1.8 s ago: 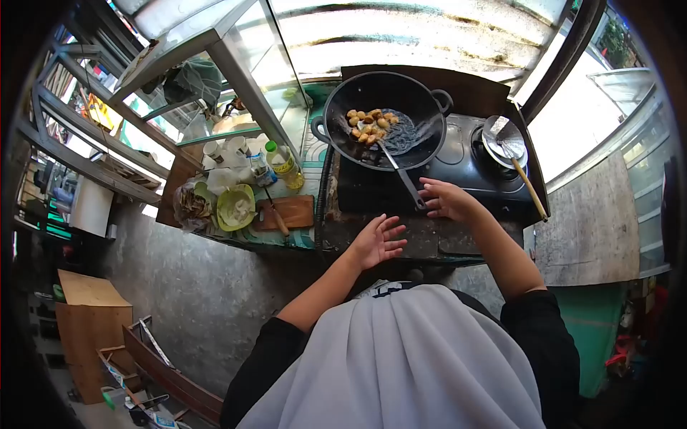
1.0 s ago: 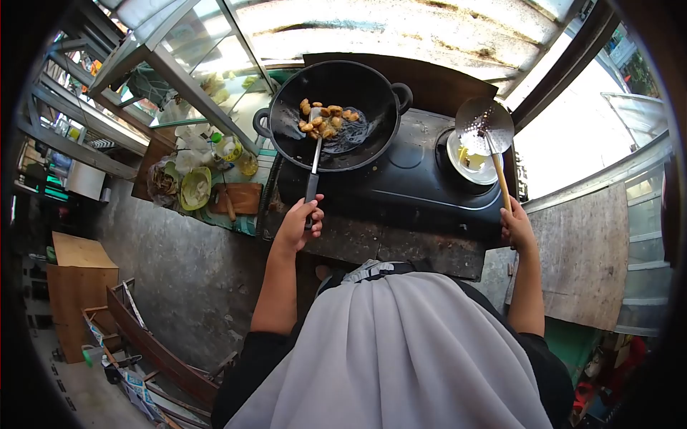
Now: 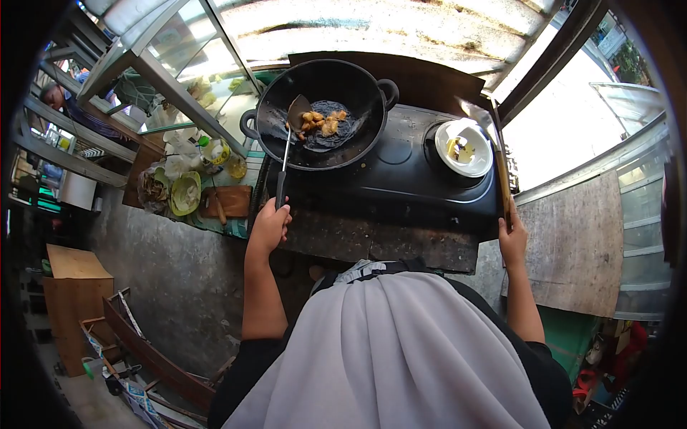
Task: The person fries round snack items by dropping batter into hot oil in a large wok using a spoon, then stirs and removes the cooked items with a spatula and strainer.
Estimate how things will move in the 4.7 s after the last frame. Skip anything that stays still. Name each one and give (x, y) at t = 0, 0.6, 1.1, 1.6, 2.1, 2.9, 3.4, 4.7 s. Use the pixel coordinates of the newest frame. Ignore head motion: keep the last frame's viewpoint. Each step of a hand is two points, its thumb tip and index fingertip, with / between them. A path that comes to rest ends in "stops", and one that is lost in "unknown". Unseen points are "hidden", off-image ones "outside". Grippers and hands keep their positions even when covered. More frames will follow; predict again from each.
metal spatula with black handle: (286, 159) (288, 155) (278, 153) (254, 138) (266, 123) (243, 133) (221, 120) (211, 125)
round strainer with wooden handle: (499, 150) (483, 168) (419, 108) (366, 89) (339, 130) (329, 131) (317, 140) (329, 120)
batch of golden fried snacks: (321, 123) (320, 122) (313, 122) (313, 122) (303, 123) (301, 126) (289, 126) (310, 90)
left hand: (286, 207)/(288, 201) (287, 208)/(284, 199) (277, 209)/(264, 197) (249, 191)/(239, 170) (251, 161)/(250, 155) (220, 168)/(216, 170) (189, 152)/(191, 155) (187, 166)/(199, 159)
right hand: (504, 221)/(512, 197) (489, 234)/(496, 214) (449, 183)/(449, 159) (403, 116)/(400, 105) (376, 139)/(372, 143) (369, 154)/(360, 146) (351, 173)/(345, 159) (342, 176)/(349, 158)

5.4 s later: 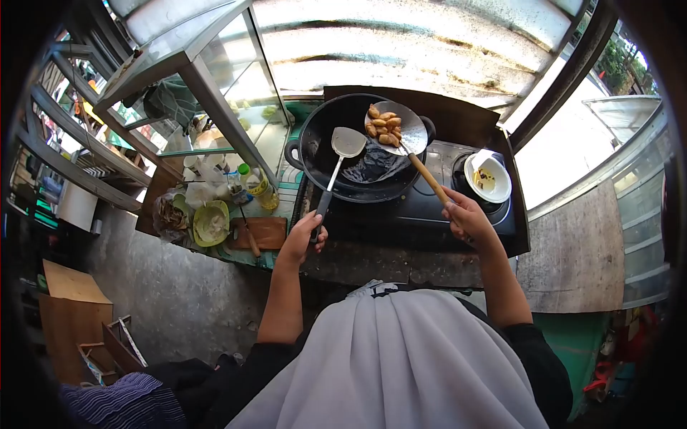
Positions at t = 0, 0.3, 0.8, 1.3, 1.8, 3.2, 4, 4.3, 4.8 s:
metal spatula with black handle: (334, 176) (346, 186) (358, 183) (361, 186) (368, 191) (396, 172) (371, 187) (360, 186) (358, 177)
round strainer with wooden handle: (411, 156) (441, 150) (500, 200) stops
batch of golden fried snacks: (383, 127) (415, 120) (485, 172) (481, 170) stops
left hand: (319, 216)/(328, 213) (334, 219)/(340, 223) (333, 211)/(336, 208) (335, 221)/(333, 216) (350, 233)/(355, 226) (234, 233)/(243, 235) (210, 248)/(211, 247) (209, 247)/(210, 246) (204, 251)/(204, 249)
right hand: (449, 205)/(443, 189) (479, 200)/(472, 186) (520, 237)/(517, 226) (522, 230)/(522, 216) (490, 226)/(493, 232) (410, 220)/(415, 203) (399, 219)/(402, 207) (383, 218)/(385, 205) (373, 210)/(379, 196)

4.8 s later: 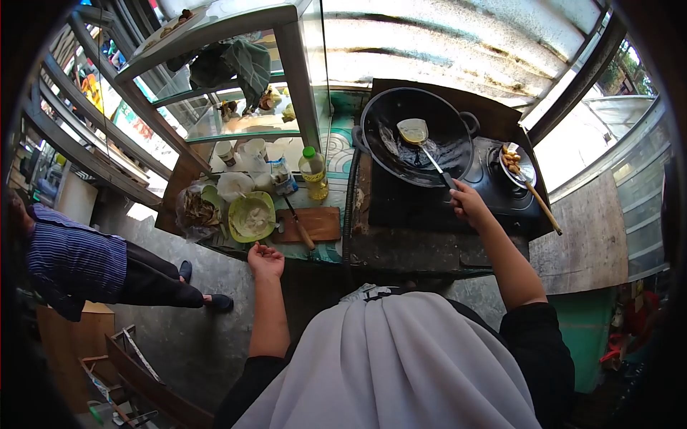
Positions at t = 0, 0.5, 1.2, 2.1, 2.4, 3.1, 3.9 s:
metal spatula with black handle: (433, 162) (450, 155) (456, 159) (427, 169) (432, 166) (449, 172) (544, 187)
left hand: (256, 245)/(257, 243) (255, 248)/(255, 245) (255, 249)/(258, 243) (250, 253)/(253, 247) (252, 250)/(255, 244) (258, 252)/(261, 246) (268, 242)/(272, 237)
right hand: (451, 192)/(449, 180) (469, 192)/(468, 179) (477, 193)/(478, 176) (464, 189)/(457, 183) (474, 191)/(462, 184) (471, 216)/(472, 196) (541, 224)/(550, 208)

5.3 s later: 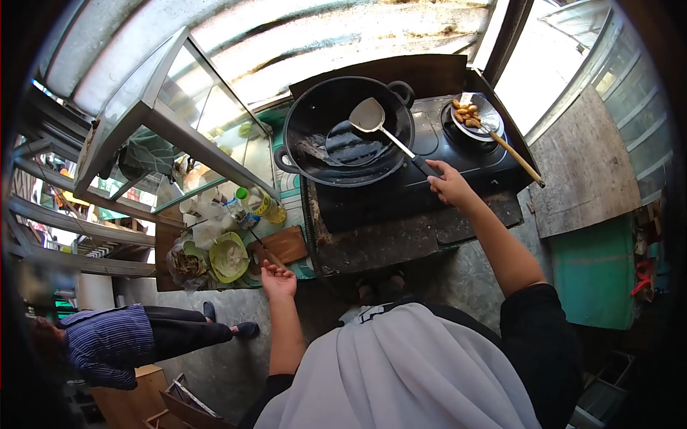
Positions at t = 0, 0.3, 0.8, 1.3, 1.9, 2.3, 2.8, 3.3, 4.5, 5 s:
metal spatula with black handle: (399, 144) (394, 145) (366, 169) (350, 176) stops
green batter bowl: (229, 257) (229, 257) (229, 257) (229, 257) (229, 257) (228, 258) (233, 256) (232, 254) (234, 234) (246, 240)
metal spoon: (243, 258) (243, 258) (243, 258) (243, 258) (243, 258) (243, 258) (243, 258) (243, 258) (282, 222) (285, 227)
left hand: (262, 268)/(265, 260) (249, 283)/(256, 280) (223, 266)/(224, 263) (202, 261)/(202, 256) (186, 266)/(197, 269) (208, 276)/(216, 281) (215, 274)/(227, 270) (208, 271)/(226, 267) (207, 269)/(219, 248) (199, 277)/(221, 253)
right hand: (429, 179)/(426, 162) (426, 177)/(422, 162) (389, 194)/(390, 183) (368, 201)/(374, 192) (338, 265)/(339, 269) (273, 278)/(269, 260) (301, 259)/(299, 248) (306, 248)/(301, 243) (238, 253)/(242, 242) (215, 299)/(204, 293)

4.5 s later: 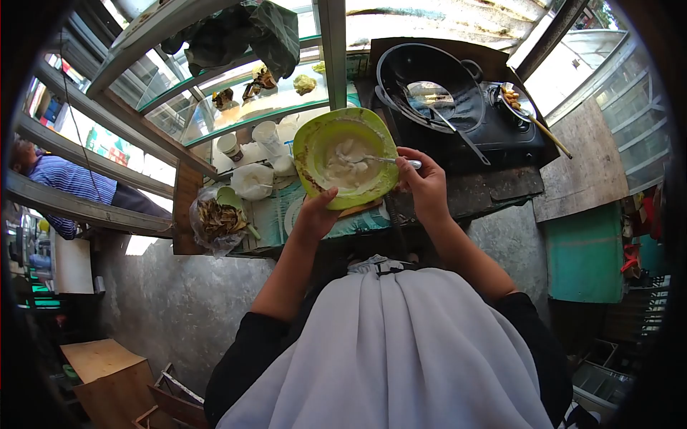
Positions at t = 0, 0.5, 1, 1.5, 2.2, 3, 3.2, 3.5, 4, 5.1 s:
green batter bowl: (346, 158) (388, 156) (393, 152) (473, 162) (526, 164) (505, 145) (486, 137) (465, 135) (468, 125) (479, 122)
metal spoon: (377, 159) (418, 151) (430, 135) (483, 127) (526, 157) (506, 136) (486, 132) (465, 129) (452, 107) (458, 96)
left hand: (332, 189)/(338, 168) (357, 184)/(372, 162) (359, 180)/(370, 157) (460, 173)/(461, 154) (541, 181)/(528, 167) (519, 166)/(505, 146) (496, 155)/(482, 138) (471, 147)/(458, 136) (463, 138)/(456, 123) (481, 134)/(469, 119)
right hand: (401, 161)/(399, 152) (452, 188)/(452, 174) (482, 182)/(485, 167) (555, 151)/(549, 141) (589, 149)/(580, 157) (583, 135)/(576, 138) (561, 120)/(554, 126) (523, 90)/(518, 104) (538, 112)/(534, 110) (536, 77)/(529, 85)

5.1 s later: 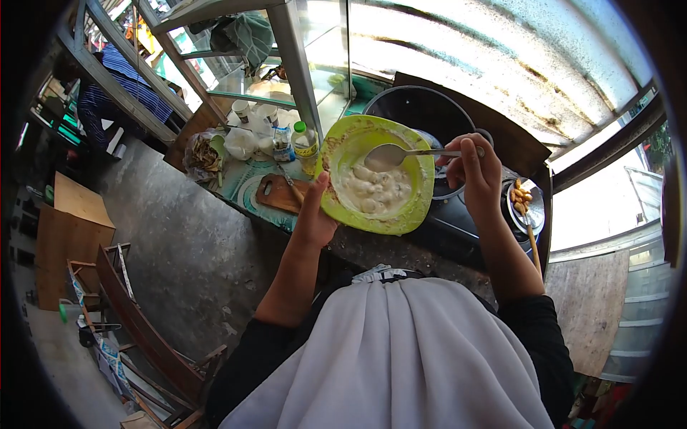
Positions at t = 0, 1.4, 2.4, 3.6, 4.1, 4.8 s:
metal spatula with black handle: hidden hidden (411, 177) (411, 177) (430, 173) (454, 169)
green batter bowl: (377, 175) (379, 184) (332, 179) (341, 175) (345, 178) (335, 179)
metal spoon: (418, 152) (429, 164) (443, 154) (368, 170) (371, 174) (359, 172)
left hand: (318, 174)/(343, 161) (326, 179)/(350, 170) (284, 187)/(307, 173) (289, 183)/(311, 168) (292, 185)/(314, 170) (283, 189)/(306, 173)
right hand: (464, 142)/(449, 150) (462, 124)/(456, 140) (454, 147)/(454, 148) (411, 215)/(403, 223) (431, 210)/(428, 211) (473, 222)/(476, 204)

